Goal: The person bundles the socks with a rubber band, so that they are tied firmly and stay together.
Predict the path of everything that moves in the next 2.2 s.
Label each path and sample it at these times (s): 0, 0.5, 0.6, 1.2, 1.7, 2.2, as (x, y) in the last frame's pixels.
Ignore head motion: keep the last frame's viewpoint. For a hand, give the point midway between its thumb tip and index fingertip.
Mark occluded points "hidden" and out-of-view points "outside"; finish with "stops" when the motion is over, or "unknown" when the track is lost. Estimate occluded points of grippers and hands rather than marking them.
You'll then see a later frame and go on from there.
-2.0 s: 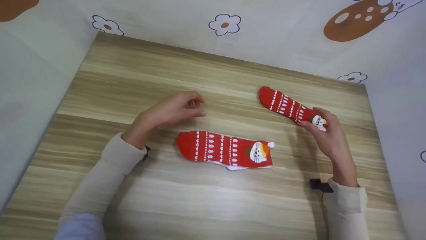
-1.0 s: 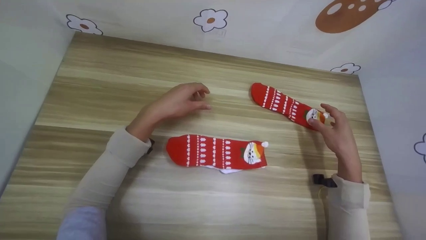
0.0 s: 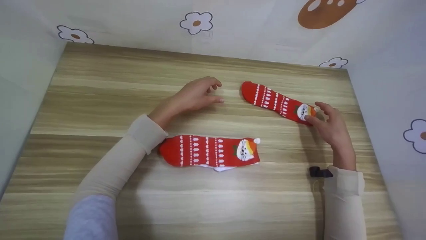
red Christmas sock with cat face: (278, 103) (278, 103) (278, 103) (277, 103) (276, 105) (271, 109)
left hand: (220, 96) (229, 95) (231, 95) (239, 91) (243, 91) (235, 95)
right hand: (308, 110) (308, 110) (308, 111) (310, 112) (308, 115) (304, 121)

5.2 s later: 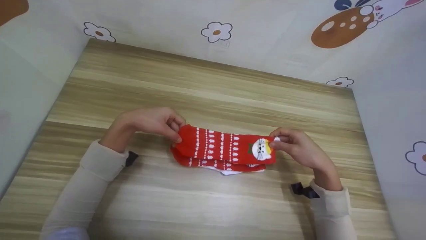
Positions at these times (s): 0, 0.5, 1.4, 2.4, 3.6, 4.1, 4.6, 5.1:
red Christmas sock with cat face: (225, 146) (219, 153) (219, 154) (221, 158) (221, 158) (221, 158) (221, 158) (231, 160)
stack of red and white socks: (218, 166) (218, 166) (218, 166) (218, 166) (218, 166) (218, 166) (218, 166) (224, 181)
left hand: (180, 143) (173, 152) (171, 147) (201, 138) (208, 150) (214, 150) (222, 153) (226, 154)
right hand: (266, 145) (257, 152) (256, 154) (269, 148) (316, 193) (320, 199) stops

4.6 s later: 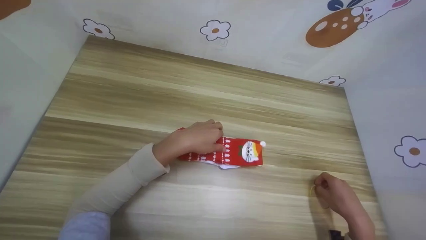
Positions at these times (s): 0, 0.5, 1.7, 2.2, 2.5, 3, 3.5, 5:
yellow rubber band: (313, 191) (312, 189) (316, 158) (306, 158) (312, 156) (297, 161) (303, 168) (296, 150)
left hand: (220, 148) (224, 149) (227, 153) stops
right hand: (313, 188) (314, 191) (323, 151) (313, 151) (317, 150) (305, 152) (298, 158) (288, 151)

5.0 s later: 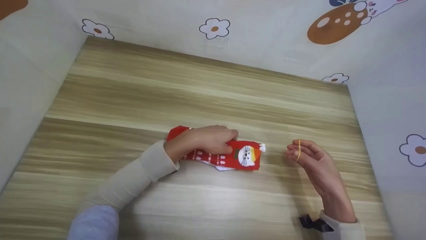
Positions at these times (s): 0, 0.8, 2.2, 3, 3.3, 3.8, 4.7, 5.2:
red Christmas sock with cat face: (223, 158) (221, 158) (226, 157) (226, 157) (228, 154) (230, 149) (229, 151) (229, 157)
stack of red and white socks: (221, 168) (218, 168) hidden hidden hidden (265, 122) (234, 160) (234, 164)
yellow rubber band: (298, 150) (278, 147) (252, 145) (250, 145) (252, 142) (255, 138) (252, 141) (254, 149)
left hand: (231, 152) (235, 151) (247, 146) (249, 142) (251, 137) (251, 128) (250, 130) (240, 146)
right hand: (290, 150) (273, 150) (247, 146) (248, 145) (248, 142) (250, 141) (257, 138) (259, 143)

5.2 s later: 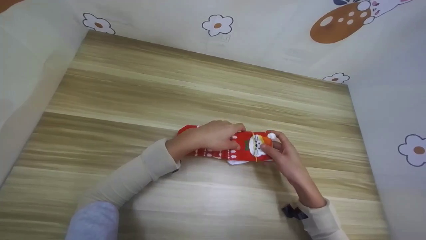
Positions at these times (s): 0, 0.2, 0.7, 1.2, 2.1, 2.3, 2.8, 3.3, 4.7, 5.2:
red Christmas sock with cat face: (230, 154) (231, 155) (208, 134) (215, 138) (206, 130) (205, 129) (205, 130) (203, 130) (199, 132) (197, 132)
stack of red and white socks: (234, 162) (234, 165) (237, 166) (247, 160) (266, 148) (266, 145) (267, 138) (269, 135) (265, 124) (264, 122)
yellow rubber band: (255, 147) (254, 152) (255, 153) (254, 153) (258, 142) (258, 139) (261, 136) (262, 138) (267, 146) (275, 141)
left hand: (241, 143) (235, 147) (246, 157) (244, 166) (251, 145) (251, 144) (252, 144) (253, 137) (250, 120) (249, 120)
right hand: (260, 141) (257, 147) (262, 145) (275, 142) (279, 147) (268, 155) (256, 145) (256, 151) (268, 152) (281, 144)

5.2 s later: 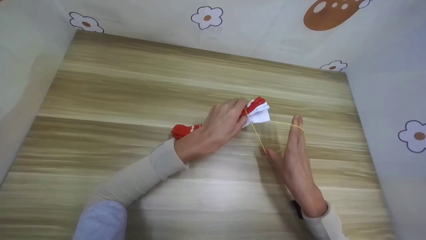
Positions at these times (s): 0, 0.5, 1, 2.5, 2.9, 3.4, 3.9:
red Christmas sock with cat face: (191, 129) (190, 131) (193, 132) (201, 129) stops
stack of red and white socks: (259, 115) (258, 119) (260, 131) (268, 140) (272, 141) (275, 141) (278, 143)
yellow rubber band: (271, 134) (265, 142) (262, 136) (268, 132) (270, 134) (270, 134) (264, 138)
left hand: (244, 114) (243, 117) (248, 125) (257, 135) (260, 137) stops
right hand: (278, 136) (256, 150) (258, 142) (262, 134) stops

